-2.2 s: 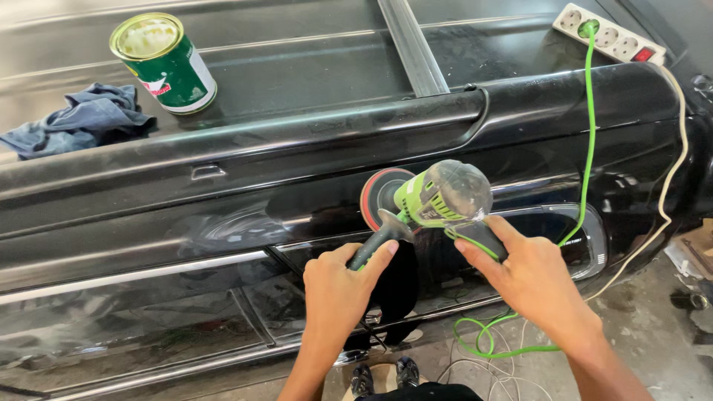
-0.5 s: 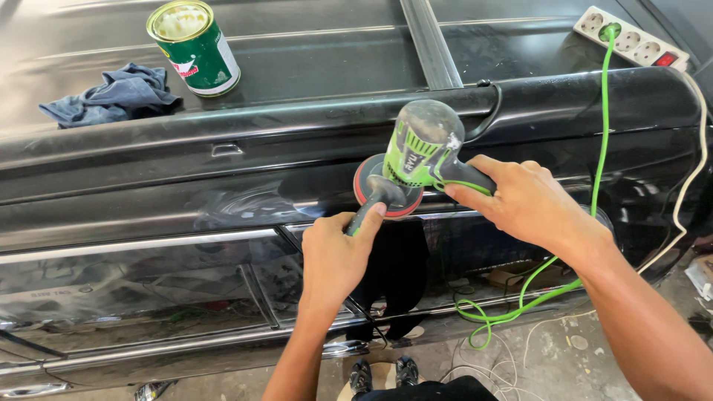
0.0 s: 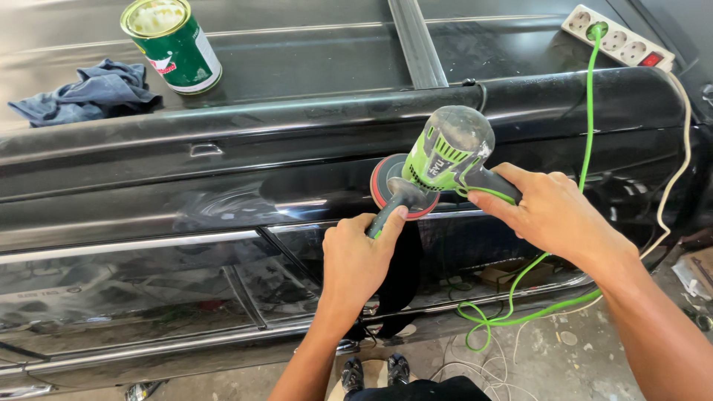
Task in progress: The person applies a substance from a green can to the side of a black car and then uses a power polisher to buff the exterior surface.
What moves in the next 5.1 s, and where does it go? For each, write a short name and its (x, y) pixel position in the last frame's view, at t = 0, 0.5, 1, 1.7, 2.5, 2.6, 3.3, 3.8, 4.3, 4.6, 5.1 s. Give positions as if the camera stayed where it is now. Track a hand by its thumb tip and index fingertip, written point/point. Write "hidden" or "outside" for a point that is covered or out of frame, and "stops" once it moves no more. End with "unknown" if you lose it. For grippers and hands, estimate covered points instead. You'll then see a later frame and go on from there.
green and grey power polisher: (439, 163) (477, 158) (515, 155) (558, 151) (602, 156) (605, 162) (392, 229) (437, 243) (417, 258) (347, 261) (309, 259)
left hand: (402, 209)/(386, 228) (445, 203)/(424, 225) (483, 196)/(458, 215) (524, 186)/(495, 207) (564, 184)/(530, 197) (565, 187)/(530, 199) (357, 266)/(335, 263) (395, 275)/(376, 270) (371, 281)/(349, 273) (305, 292)/(289, 282) (266, 295)/(251, 292)
right hand: (470, 196)/(488, 186) (510, 196)/(529, 181) (544, 192)/(562, 179) (585, 188)/(605, 178) (626, 201)/(642, 195) (625, 208)/(642, 208) (418, 277)/(435, 251) (453, 293)/(467, 278) (426, 305)/(437, 292) (368, 312)/(385, 275) (334, 308)/(349, 272)

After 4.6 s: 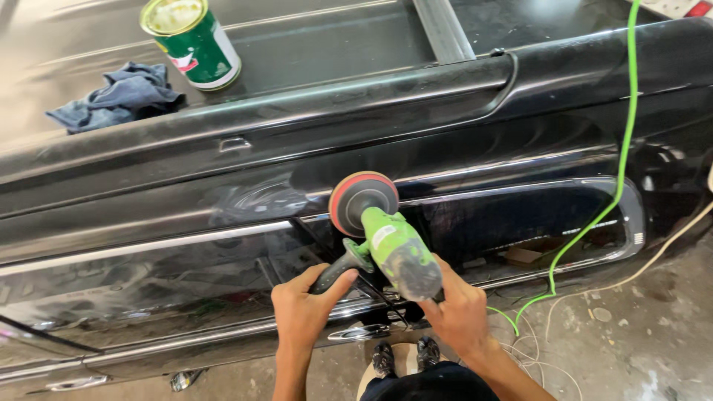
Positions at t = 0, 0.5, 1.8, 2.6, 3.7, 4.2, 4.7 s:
green and grey power polisher: (390, 242) (353, 241) (392, 225) (418, 243) (586, 207) (672, 204) (614, 209)
left hand: (351, 273)/(333, 265) (314, 277)/(298, 276) (348, 260)/(330, 255) (378, 276)/(358, 273) (555, 223)/(509, 227) (644, 211)/(585, 214) (584, 219)/(534, 220)
right hand: (414, 290)/(429, 254) (382, 288)/(394, 252) (416, 275)/(431, 244) (442, 288)/(454, 260) (583, 256)/(591, 246) (655, 249)/(655, 250) (603, 254)/(608, 249)

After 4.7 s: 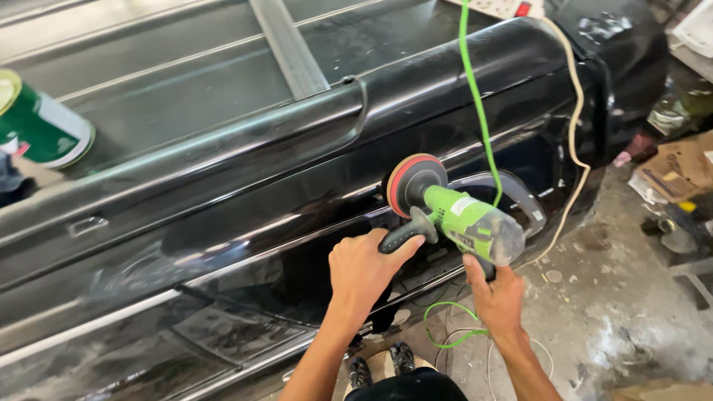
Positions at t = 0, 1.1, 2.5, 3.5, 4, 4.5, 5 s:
green and grey power polisher: (460, 217) (242, 308) (246, 285) (423, 204) (466, 152) (347, 168) (213, 213)
left hand: (423, 240)/(387, 247) (196, 359)/(185, 351) (205, 340)/(198, 341) (382, 240)/(359, 248) (424, 193)/(397, 220) (317, 229)/(318, 255) (192, 286)/(215, 314)
right hand: (468, 259)/(475, 251) (277, 350)/(283, 321) (282, 332)/(290, 296) (448, 248)/(460, 227) (489, 192)/(504, 184) (390, 199)/(415, 179) (264, 236)/(288, 205)

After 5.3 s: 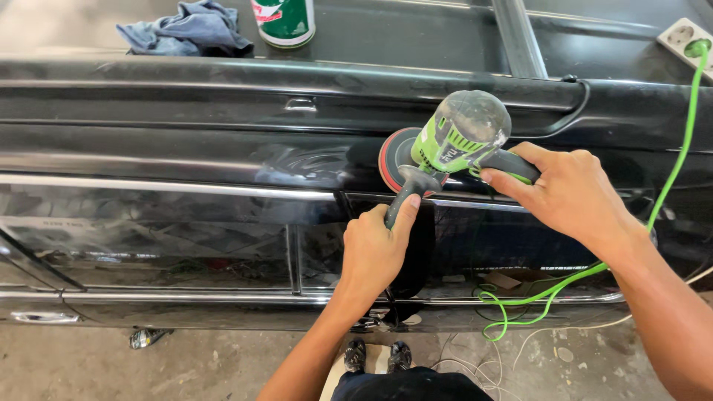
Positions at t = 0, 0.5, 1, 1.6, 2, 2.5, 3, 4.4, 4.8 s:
green and grey power polisher: (448, 143) (389, 139) (430, 147) (461, 166) (520, 177) (402, 200) (463, 233) (446, 249) (459, 249)
left hand: (414, 199)/(398, 233) (360, 199)/(348, 238) (396, 205)/(382, 241) (420, 213)/(397, 237) (473, 216)/(440, 236) (361, 242)/(340, 263) (413, 261)/(385, 268) (406, 269)/(378, 268) (416, 267)/(387, 268)
right hand: (488, 179)/(505, 164) (430, 173)/(454, 161) (470, 185)/(490, 171) (492, 207)/(512, 197) (542, 226)/(560, 214) (431, 243)/(451, 228) (476, 280)/(492, 261) (458, 297)/(473, 274) (471, 297)/(479, 276)

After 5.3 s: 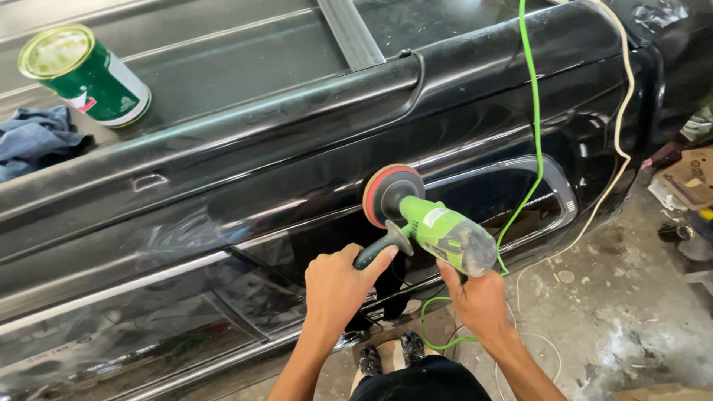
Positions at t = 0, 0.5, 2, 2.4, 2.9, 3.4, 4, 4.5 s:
green and grey power polisher: (436, 227) (509, 198) (347, 255) (252, 271) (267, 227) (135, 267) (100, 257) (97, 260)
left hand: (394, 251)/(362, 268) (472, 213)/(432, 225) (296, 293)/(281, 306) (205, 321)/(200, 336) (221, 283)/(222, 316) (118, 323)/(130, 368) (84, 319)/(113, 357) (81, 321)/(107, 358)
right hand: (441, 262)/(446, 246) (506, 229)/(514, 215) (362, 293)/(362, 276) (282, 311)/(294, 277) (305, 260)/(323, 233) (169, 294)/(181, 257) (141, 280)/(161, 246) (134, 287)/(155, 251)

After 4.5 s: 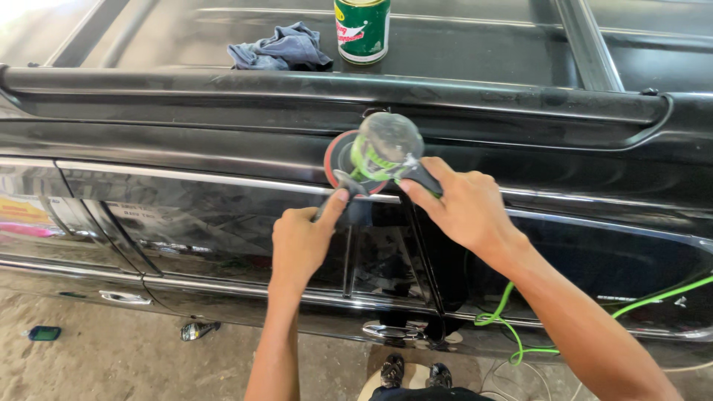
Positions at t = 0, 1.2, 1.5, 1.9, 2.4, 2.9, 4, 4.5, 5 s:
green and grey power polisher: (379, 153) (408, 176) (329, 186) (388, 202) (396, 206) (374, 209) (391, 207) (332, 193) (423, 195)
left hand: (343, 194)/(326, 233) (367, 214)/(344, 244) (302, 224)/(289, 256) (349, 235)/(331, 264) (356, 241)/(336, 268) (337, 242)/(320, 263) (352, 235)/(330, 260) (298, 227)/(284, 259) (385, 230)/(362, 254)
right hand: (406, 185)/(422, 166) (430, 215)/(446, 200) (359, 218)/(378, 191) (409, 237)/(423, 206) (419, 246)/(434, 219) (397, 245)/(412, 220) (415, 245)/(431, 217) (357, 227)/(377, 203) (448, 237)/(468, 219)

